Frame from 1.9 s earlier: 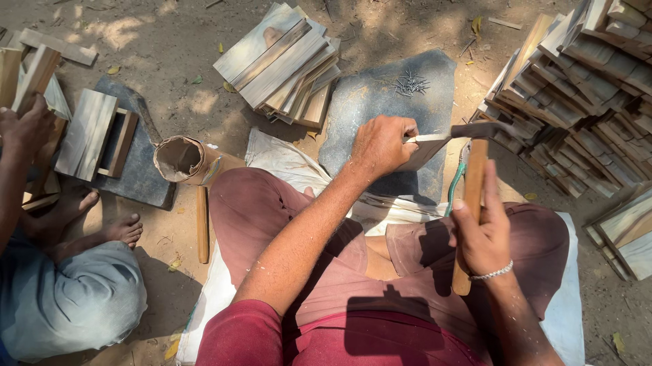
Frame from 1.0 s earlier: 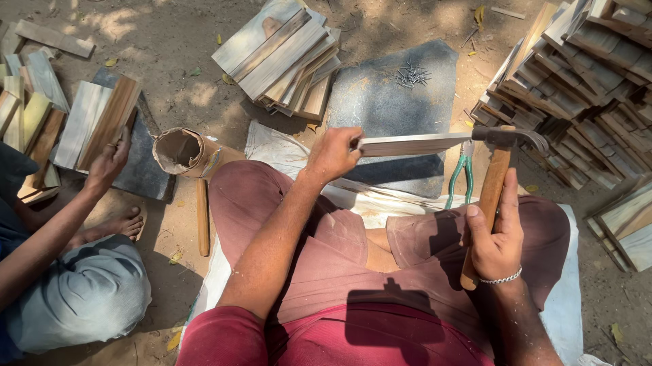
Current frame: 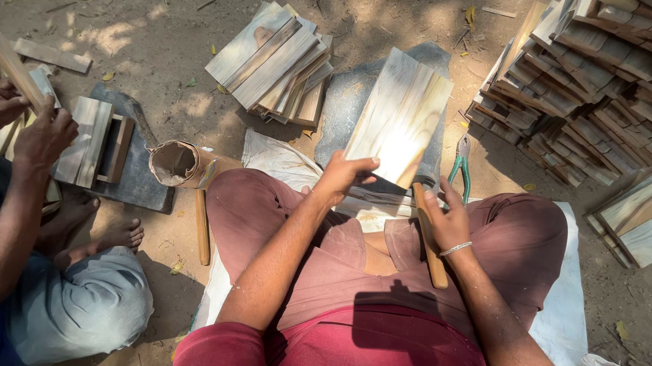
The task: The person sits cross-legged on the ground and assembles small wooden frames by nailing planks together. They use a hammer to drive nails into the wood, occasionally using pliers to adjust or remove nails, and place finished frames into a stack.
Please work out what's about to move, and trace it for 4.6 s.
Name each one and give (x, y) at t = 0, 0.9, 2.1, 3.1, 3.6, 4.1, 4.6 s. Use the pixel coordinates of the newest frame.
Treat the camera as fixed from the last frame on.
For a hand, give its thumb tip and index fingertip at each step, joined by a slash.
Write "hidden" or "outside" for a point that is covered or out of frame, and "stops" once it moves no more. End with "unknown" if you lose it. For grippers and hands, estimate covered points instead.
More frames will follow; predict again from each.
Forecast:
claw hammer with wooden handle: (426, 226) (399, 219) stops
joined wooden panel with yellowish grain: (399, 117) (497, 188) outside hidden hidden hidden hidden
pale plank with brown knot: (248, 43) (248, 43) (248, 43) (248, 43) (237, 43) (307, 47) (371, 105)
narrow brown wooden strip: (262, 55) (262, 55) (262, 55) (262, 55) (252, 57) (311, 67) (369, 122)
plain pale plank: (275, 67) (275, 67) (275, 67) (275, 67) (264, 71) (314, 86) (369, 137)
left hand: (376, 161)/(374, 156) (448, 225)/(455, 209) (417, 202)/(419, 186) (270, 94)/(208, 69) (270, 87)/(216, 70) (304, 101)/(264, 59) (358, 149)/(335, 112)
right hand: (429, 194)/(441, 180) (489, 246)/(489, 234) outside (369, 120)/(368, 94) (284, 41)/(276, 10) (355, 75)/(363, 44) (398, 144)/(409, 114)

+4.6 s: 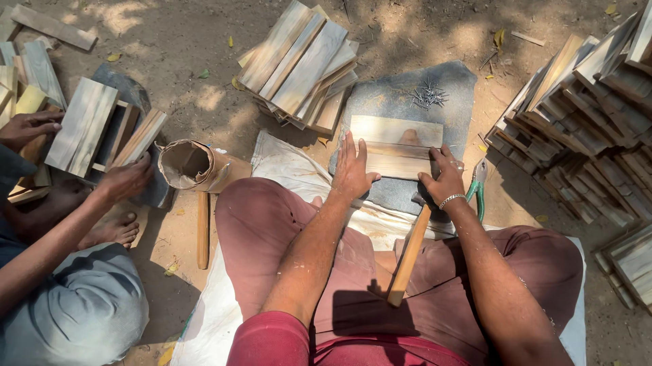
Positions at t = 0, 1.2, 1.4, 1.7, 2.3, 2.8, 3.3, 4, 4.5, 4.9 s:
claw hammer with wooden handle: (413, 246) (413, 246) (413, 246) (413, 246) (413, 246) (413, 253) (444, 268) (454, 253) (461, 214) (449, 208)
narrow brown wooden strip: (395, 149) (405, 158) (406, 158) (404, 158) (405, 161) (415, 159) stops
plain pale plank: (394, 166) (403, 173) (403, 173) (403, 173) (403, 177) (410, 176) stops
left hand: (381, 176)/(361, 137) (369, 160)/(359, 152) (368, 159)/(359, 152) (366, 160)/(357, 150) (365, 160)/(358, 144) (413, 111)/(411, 113) (417, 103)/(415, 97) (412, 100)/(411, 93) (409, 149)/(409, 147) (406, 155)/(407, 155)
right hand: (421, 174)/(436, 146) (447, 167)/(455, 158) (443, 171)/(454, 155) (442, 174)/(455, 157) (439, 181)/(454, 160) (411, 236)/(431, 193) (439, 250)/(453, 218) (453, 242)/(465, 216) (453, 223)/(457, 212) (443, 218)/(450, 209)

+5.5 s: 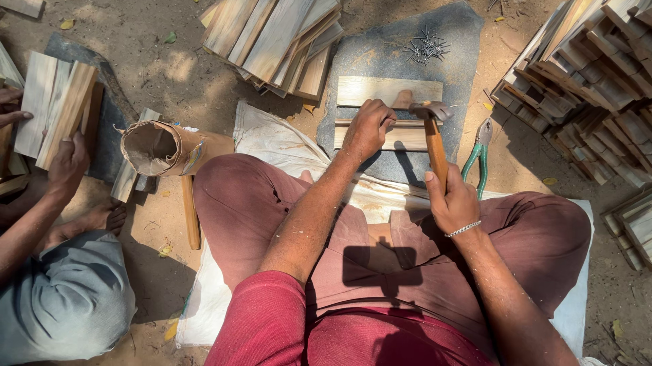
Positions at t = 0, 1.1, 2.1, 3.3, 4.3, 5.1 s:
claw hammer with wooden handle: (436, 158) (421, 154) (416, 151) (438, 160) (446, 148) (434, 143)
narrow brown wooden strip: (397, 123) (393, 123) (390, 124) (394, 136) (394, 135) (387, 140)
plain pale plank: (395, 139) (395, 139) (395, 139) (395, 139) (396, 158) (387, 163)
left hand: (392, 122)/(391, 121) (387, 121)/(389, 120) (378, 127)/(386, 112) (374, 147)/(388, 141) (385, 185)/(392, 131) (359, 153)/(347, 131)
right hand: (427, 175)/(435, 173) (419, 174)/(435, 180) (413, 175)/(428, 179) (432, 173)/(436, 171) (431, 164)/(441, 164) (422, 160)/(438, 144)

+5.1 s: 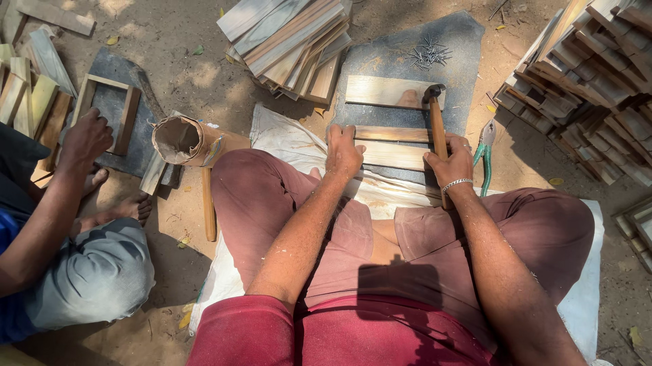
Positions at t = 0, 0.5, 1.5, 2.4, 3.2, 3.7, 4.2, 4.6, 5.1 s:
claw hammer with wooden handle: (439, 139) (439, 136) (475, 103) (454, 145) (432, 171) (454, 156) (435, 158) (445, 169) (452, 162)
plain pale plank: (391, 156) (390, 154) (395, 155) (394, 159) (399, 148) (396, 145) (394, 138) (401, 144) (405, 138)
left hand: (364, 147)/(353, 127) (364, 144)/(352, 129) (387, 170)/(387, 147) (375, 146)/(352, 115) (357, 141)/(364, 135) (356, 138)/(363, 131) (356, 141)/(364, 134) (379, 139)/(381, 135) (392, 136)/(385, 128)
right hand: (425, 153)/(441, 138) (428, 156)/(443, 140) (461, 118)/(470, 108) (437, 148)/(442, 149) (430, 196)/(440, 155) (444, 178)/(466, 139) (429, 186)/(448, 148) (436, 190)/(456, 154) (442, 182)/(464, 145)

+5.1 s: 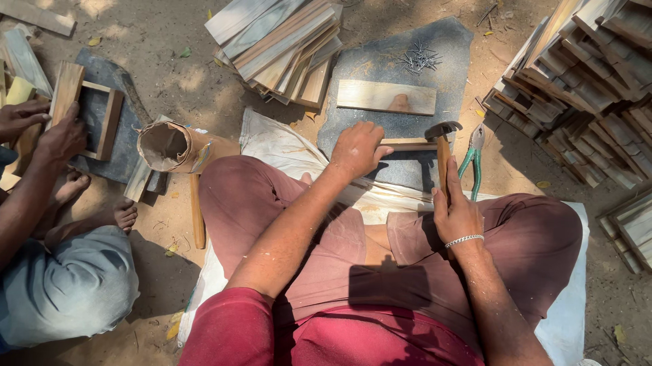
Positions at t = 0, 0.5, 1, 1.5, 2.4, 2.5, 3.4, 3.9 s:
claw hammer with wooden handle: (444, 173) (443, 170) (443, 169) (447, 173) (441, 165) (439, 165) (431, 162) (429, 165)
left hand: (386, 146)/(378, 138) (397, 57)/(397, 54) (383, 100)/(385, 94) (397, 135)/(397, 135) (396, 137)/(394, 137) (395, 140)/(393, 140) (392, 143)/(388, 126) (387, 145)/(387, 132)
right hand: (434, 193)/(456, 156) (433, 193)/(455, 158) (435, 192)/(457, 158) (437, 193)/(459, 157) (433, 185)/(453, 149) (431, 188)/(452, 152) (429, 189)/(442, 152) (428, 190)/(439, 153)

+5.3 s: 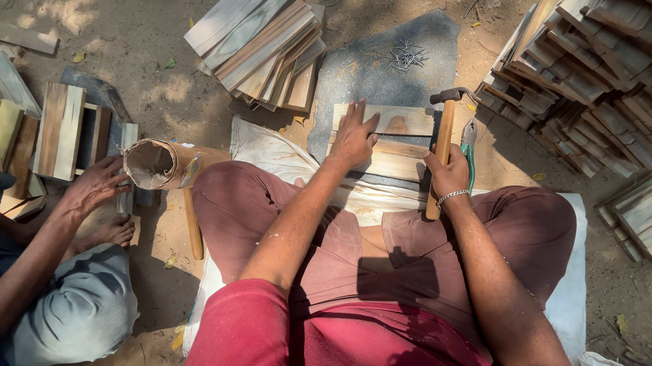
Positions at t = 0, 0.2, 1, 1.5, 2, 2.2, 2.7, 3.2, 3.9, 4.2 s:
claw hammer with wooden handle: (443, 144) (436, 135) (427, 142) (420, 159) (410, 157) (406, 163) (411, 159) (433, 137) stops
left hand: (376, 138)/(378, 114) (355, 143)/(344, 122) (355, 145)/(343, 127) (378, 176)/(377, 149) (378, 175)/(377, 149) (378, 175)/(377, 149) (377, 176)/(376, 149) (355, 145)/(341, 124) (355, 145)/(343, 127) (356, 145)/(343, 131)
right hand: (424, 151)/(433, 149) (421, 147)/(433, 143) (413, 155)/(427, 140) (413, 173)/(430, 141) (409, 178)/(419, 145) (406, 181)/(414, 148) (406, 176)/(421, 143) (419, 153)/(435, 143) stops

